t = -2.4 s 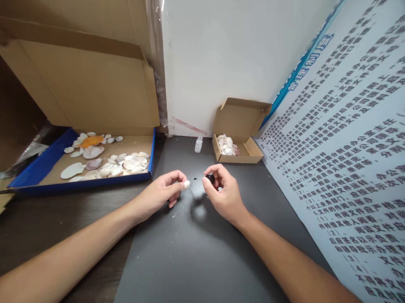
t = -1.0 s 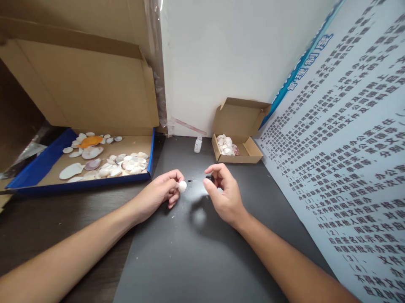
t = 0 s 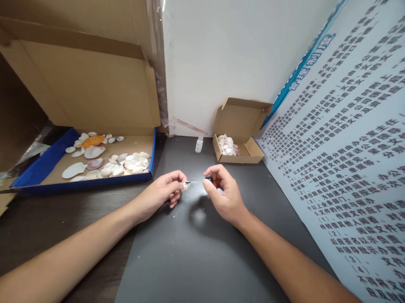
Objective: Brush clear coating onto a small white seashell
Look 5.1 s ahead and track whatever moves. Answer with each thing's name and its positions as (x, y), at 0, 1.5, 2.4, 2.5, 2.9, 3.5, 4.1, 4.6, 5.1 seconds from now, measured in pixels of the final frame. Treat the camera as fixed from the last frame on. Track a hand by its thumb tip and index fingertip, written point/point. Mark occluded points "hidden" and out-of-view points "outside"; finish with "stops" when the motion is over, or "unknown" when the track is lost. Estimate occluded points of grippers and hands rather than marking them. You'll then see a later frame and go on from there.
right hand: (204, 182)/(205, 179) (203, 183)/(202, 182) (202, 183)/(202, 186) (201, 184)/(202, 186) (199, 186)/(199, 189) (199, 186)/(202, 190) (200, 183)/(200, 184) stops

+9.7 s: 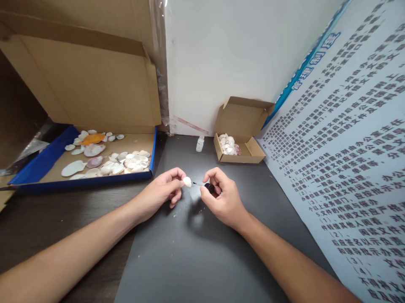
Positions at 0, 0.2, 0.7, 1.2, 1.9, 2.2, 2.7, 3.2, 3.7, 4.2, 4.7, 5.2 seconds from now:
right hand: (202, 190)/(205, 186) (202, 189)/(205, 185) (203, 186)/(206, 176) (203, 187)/(205, 178) (201, 189)/(203, 181) stops

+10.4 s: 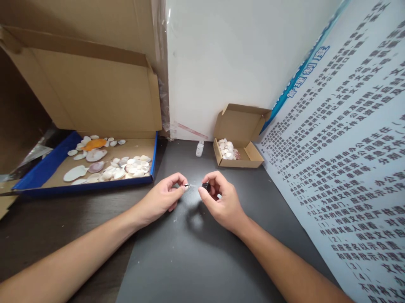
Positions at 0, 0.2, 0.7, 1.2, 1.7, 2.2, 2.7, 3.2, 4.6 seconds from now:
right hand: (200, 190)/(204, 187) (201, 190)/(204, 186) (199, 196)/(201, 192) (201, 191)/(204, 187) (201, 189)/(205, 185) (202, 190)/(203, 187) (201, 192)/(202, 193) (200, 193)/(202, 193) (201, 197)/(201, 198)

